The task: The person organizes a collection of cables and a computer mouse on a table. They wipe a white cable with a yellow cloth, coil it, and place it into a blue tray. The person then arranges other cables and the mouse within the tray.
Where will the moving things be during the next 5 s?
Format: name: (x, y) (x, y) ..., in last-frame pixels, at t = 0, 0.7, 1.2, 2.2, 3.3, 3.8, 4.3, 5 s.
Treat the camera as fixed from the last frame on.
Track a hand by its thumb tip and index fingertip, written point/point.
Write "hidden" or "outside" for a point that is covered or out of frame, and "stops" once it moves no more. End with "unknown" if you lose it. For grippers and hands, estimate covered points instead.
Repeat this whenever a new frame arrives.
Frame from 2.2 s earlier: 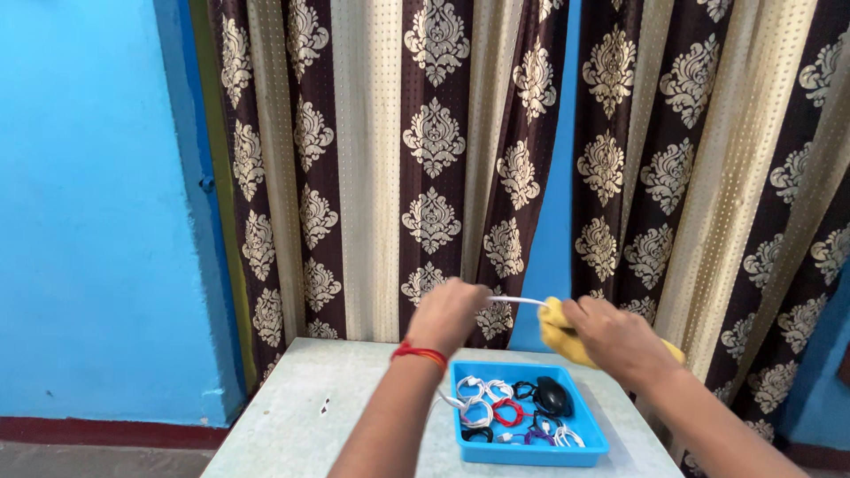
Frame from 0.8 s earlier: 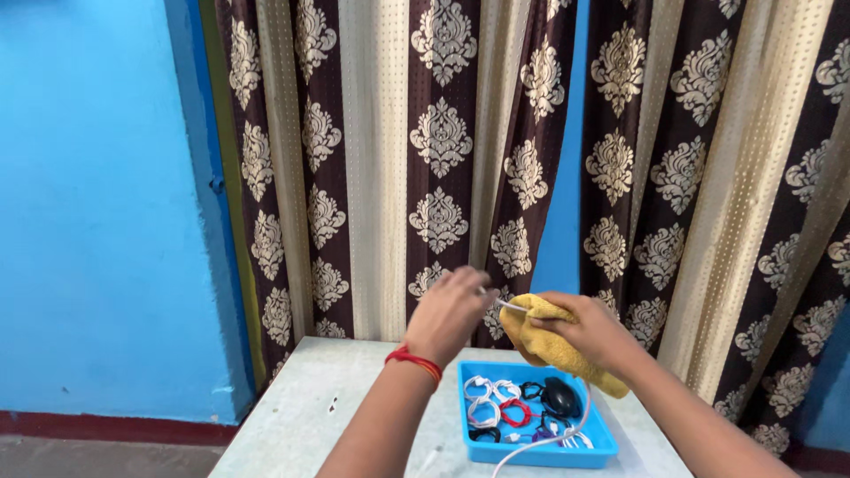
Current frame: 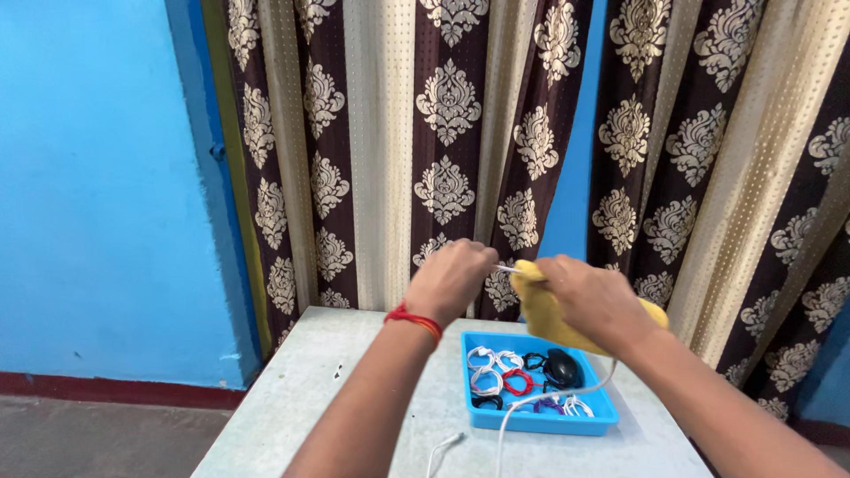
white cable: (510, 270) (517, 265) (514, 257) (517, 264) (529, 257) (531, 275) (530, 265) (522, 258)
yellow cloth: (555, 312) (584, 311) (583, 304) (585, 307) (587, 306) (589, 296) (588, 308) (594, 308)
left hand: (486, 265)/(488, 267) (471, 271)/(478, 272) (458, 263)/(480, 256) (469, 268)/(476, 275) (489, 261)/(498, 262) (494, 293)/(506, 290) (487, 278)/(511, 265) (472, 264)/(488, 260)
right hand: (554, 287)/(546, 275) (579, 276)/(576, 260) (585, 276)/(577, 257) (586, 281)/(579, 262) (594, 275)/(586, 259) (603, 267)/(590, 246) (592, 277)/(583, 258) (599, 277)/(592, 260)

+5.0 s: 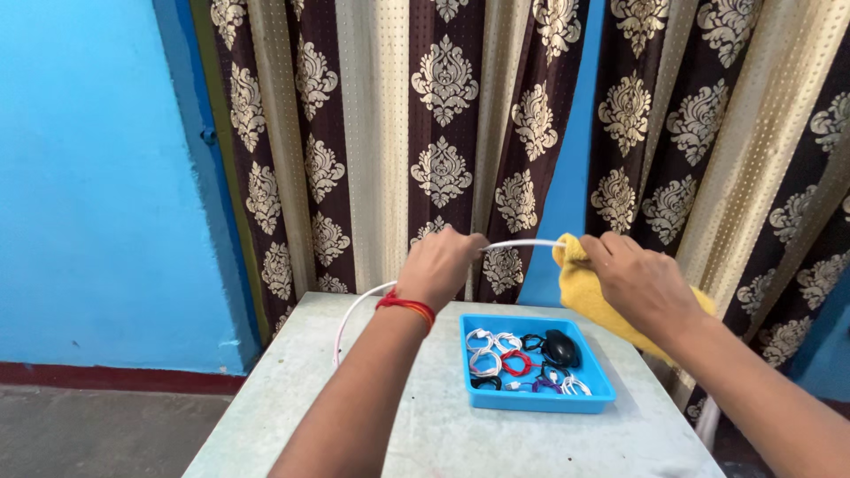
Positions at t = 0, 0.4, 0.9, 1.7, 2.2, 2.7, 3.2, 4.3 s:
white cable: (518, 243) (522, 248) (502, 254) (509, 229) (495, 241) (490, 243) (474, 257) (479, 234)
yellow cloth: (591, 292) (599, 291) (613, 300) (598, 279) (595, 283) (591, 287) (594, 304) (556, 297)
left hand: (467, 250)/(483, 245) (474, 253)/(495, 249) (445, 256)/(459, 252) (474, 238)/(479, 240) (460, 249)/(467, 251) (446, 255)/(458, 254) (433, 258)/(427, 271) (453, 236)/(456, 239)
right hand: (597, 260)/(590, 243) (599, 263)/(592, 246) (611, 271)/(600, 253) (595, 250)/(591, 232) (596, 252)/(591, 234) (601, 254)/(591, 234) (593, 272)/(582, 257) (555, 279)/(556, 249)

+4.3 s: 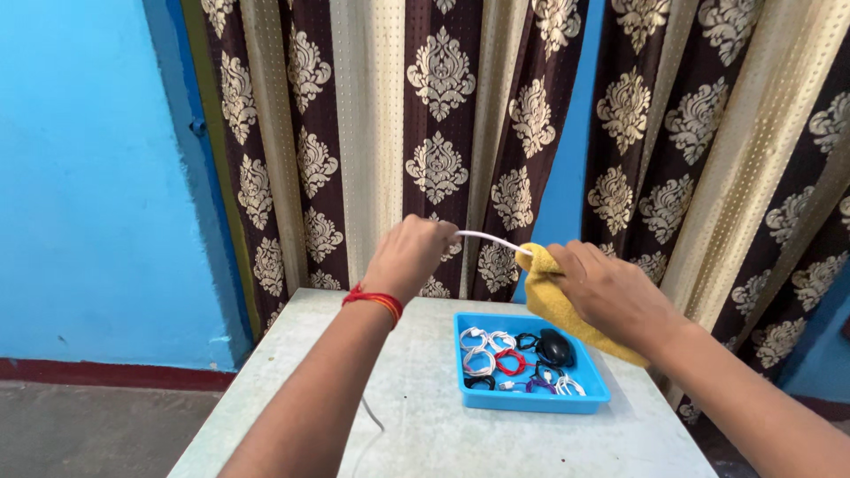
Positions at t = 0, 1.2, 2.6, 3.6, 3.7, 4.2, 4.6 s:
white cable: (475, 235) (438, 332) (542, 291) (452, 263) (450, 275) (490, 237) (491, 238)
yellow cloth: (558, 303) (516, 408) (528, 422) stops
left hand: (449, 237)/(452, 240) (421, 328)/(423, 329) (497, 239)/(482, 277) (409, 185)/(412, 170) (414, 192)/(415, 176) (477, 229)/(495, 247) (476, 211)/(515, 226)
right hand: (556, 282)/(557, 251) (513, 398)/(517, 382) (489, 260)/(495, 282) (526, 309)/(505, 283) (528, 305)/(496, 280) (526, 215)/(526, 213) (523, 210)/(526, 211)

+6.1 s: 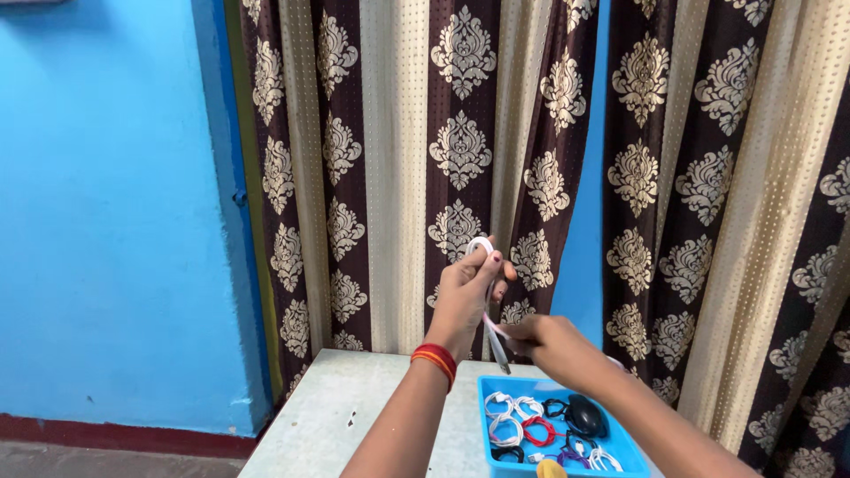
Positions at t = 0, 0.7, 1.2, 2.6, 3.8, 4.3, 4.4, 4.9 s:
white cable: (486, 285) (469, 309) (492, 334) (470, 292) (453, 308) (465, 332) (471, 335) (518, 348)
left hand: (495, 255)/(504, 241) (479, 310)/(481, 327) (486, 322)/(514, 325) (489, 289)/(490, 307) (474, 308)/(473, 322) (479, 330)/(479, 348) (487, 334)/(486, 352) (521, 343)/(528, 361)
right hand: (527, 348)/(501, 327) (527, 310)/(522, 301) (546, 289)/(556, 281) (489, 376)/(475, 358) (495, 360)/(484, 358) (505, 344)/(495, 355) (515, 336)/(504, 347) (537, 327)/(533, 330)

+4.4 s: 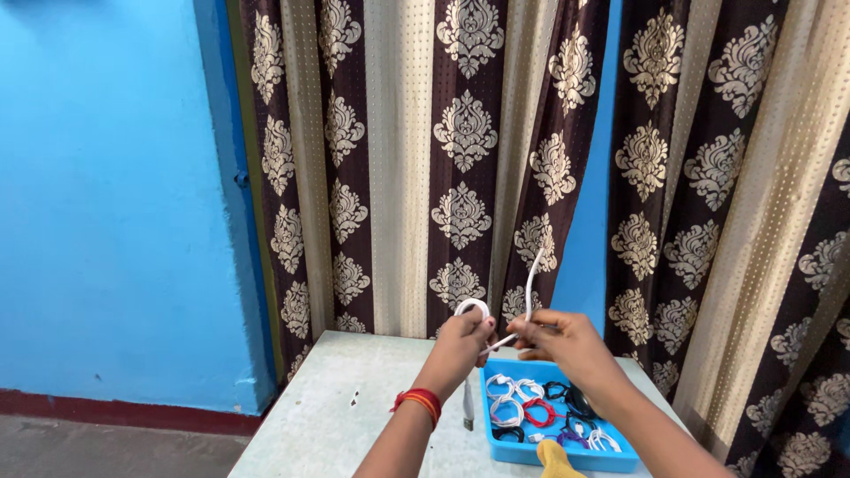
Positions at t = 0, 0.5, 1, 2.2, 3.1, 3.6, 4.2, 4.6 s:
white cable: (475, 320) (523, 333) (531, 336) (518, 360) (511, 372) (506, 364) (506, 359) (515, 358)
left hand: (491, 319)/(490, 337) (526, 329)/(533, 347) (518, 296)/(539, 351) (510, 301)/(507, 304) (500, 302)/(496, 295) (488, 290)/(486, 282) (484, 285)/(488, 276) (498, 289)/(497, 278)
right hand: (520, 322)/(509, 332) (543, 313)/(539, 316) (541, 313)/(539, 310) (537, 344)/(524, 321) (518, 369)/(509, 340) (517, 363)/(505, 340) (523, 356)/(514, 337) (513, 368)/(512, 337)

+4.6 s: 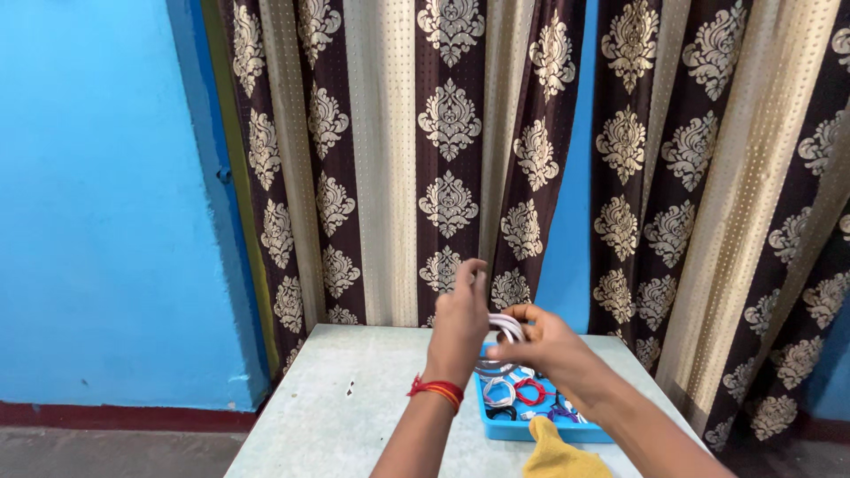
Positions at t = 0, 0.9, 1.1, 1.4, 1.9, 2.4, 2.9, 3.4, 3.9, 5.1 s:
white cable: (499, 340) (496, 344) (492, 344) (491, 352) (487, 357) (494, 355) (500, 346) (504, 343) (508, 337) (508, 316)
left hand: (482, 274)/(481, 264) (483, 284)/(477, 272) (479, 285)/(474, 274) (478, 286)/(472, 275) (475, 281)/(474, 274) (480, 282)/(479, 273) (498, 291)/(493, 292) (497, 315)/(502, 316) (499, 309)/(492, 311) (490, 286)/(499, 295)
right hand: (497, 349)/(497, 320) (507, 352)/(500, 318) (498, 345)/(500, 320) (501, 346)/(505, 336) (503, 341)/(501, 327) (514, 335)/(498, 324) (515, 349)/(512, 332) (521, 340)/(507, 323) (518, 352)/(526, 357) (542, 315)/(532, 299)

